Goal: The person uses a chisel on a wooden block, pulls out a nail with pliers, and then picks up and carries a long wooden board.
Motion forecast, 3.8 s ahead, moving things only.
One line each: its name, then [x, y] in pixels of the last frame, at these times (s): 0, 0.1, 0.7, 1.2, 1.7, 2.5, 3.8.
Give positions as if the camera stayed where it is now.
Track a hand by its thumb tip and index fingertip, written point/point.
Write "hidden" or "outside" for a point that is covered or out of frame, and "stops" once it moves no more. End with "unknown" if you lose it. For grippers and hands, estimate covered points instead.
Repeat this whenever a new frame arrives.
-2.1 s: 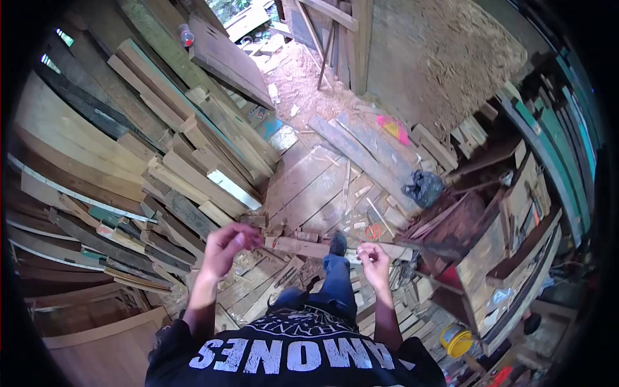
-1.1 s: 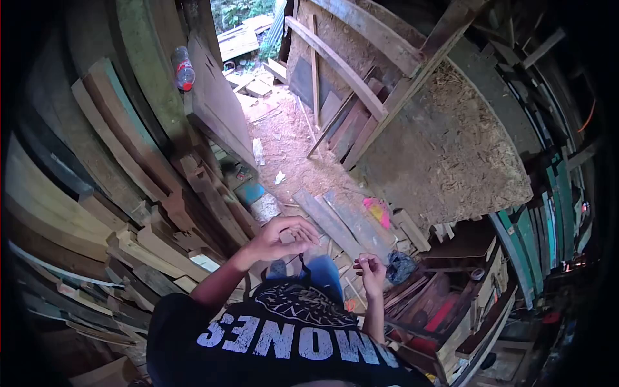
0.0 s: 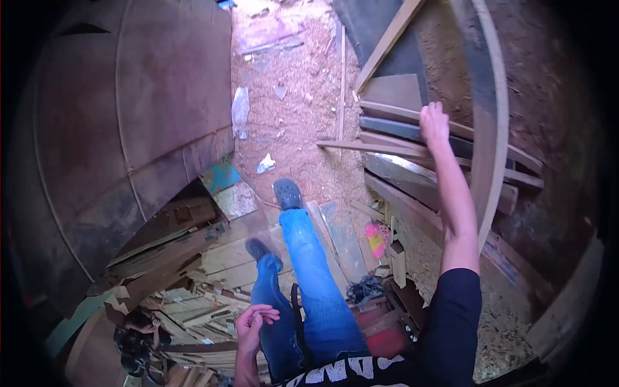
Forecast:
long thin pale wooden board: [448, 127] [445, 125] [447, 117] [440, 118] [433, 104] [350, 98] outside
left hand: [257, 313]/[268, 307] [258, 303]/[268, 298] [259, 289]/[265, 284] [267, 293]/[274, 291] [274, 299]/[277, 296] [267, 296]/[272, 292] outside
right hand: [426, 117]/[428, 115] [426, 115]/[428, 114] [431, 110]/[433, 112] [421, 121]/[425, 113] [417, 107]/[417, 101] [347, 99]/[346, 98] outside

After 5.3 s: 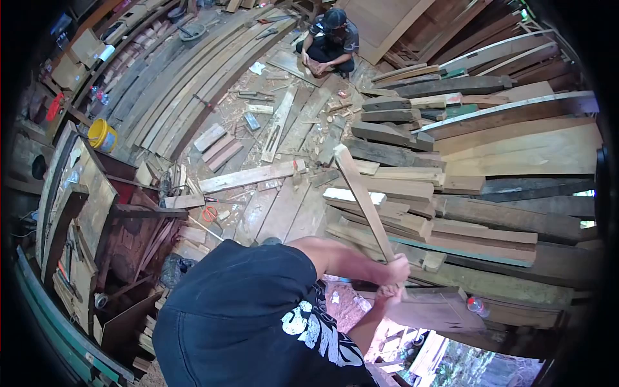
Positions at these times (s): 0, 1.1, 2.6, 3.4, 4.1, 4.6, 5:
long thin pale wooden board: [385, 247] [334, 247] [235, 214] [206, 192] [198, 191] [188, 179] [174, 123]
left hand: [391, 275]/[390, 274] [339, 267]/[340, 261] [241, 195]/[239, 208] [209, 188]/[210, 201] [199, 192]/[200, 206] [191, 174]/[193, 189] [179, 115]/[178, 129]
right hand: [404, 288]/[398, 289] [370, 287]/[361, 287] [311, 150]/[312, 155] [308, 185]/[311, 189] [293, 184]/[299, 190] [281, 164]/[287, 169] [275, 127]/[280, 133]

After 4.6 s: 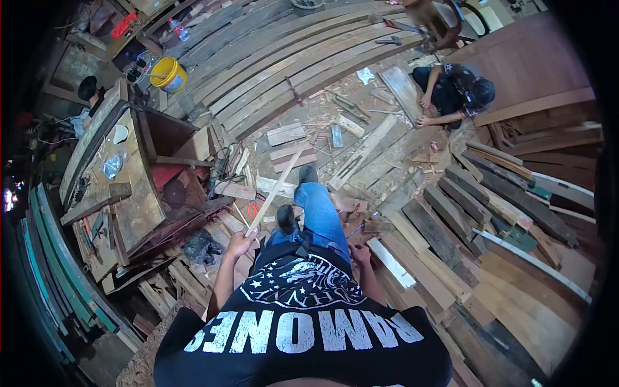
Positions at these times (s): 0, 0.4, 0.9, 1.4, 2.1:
long thin pale wooden board: [251, 228] [254, 174] [246, 79] [221, 1] outside
left hand: [257, 229]/[254, 238] [263, 170]/[257, 179] [250, 81]/[251, 94] [219, 5]/[218, 11] outside
right hand: [348, 244]/[351, 247] [362, 203]/[363, 208] [349, 90]/[349, 97] [362, 66]/[368, 76] [333, 74]/[335, 89]

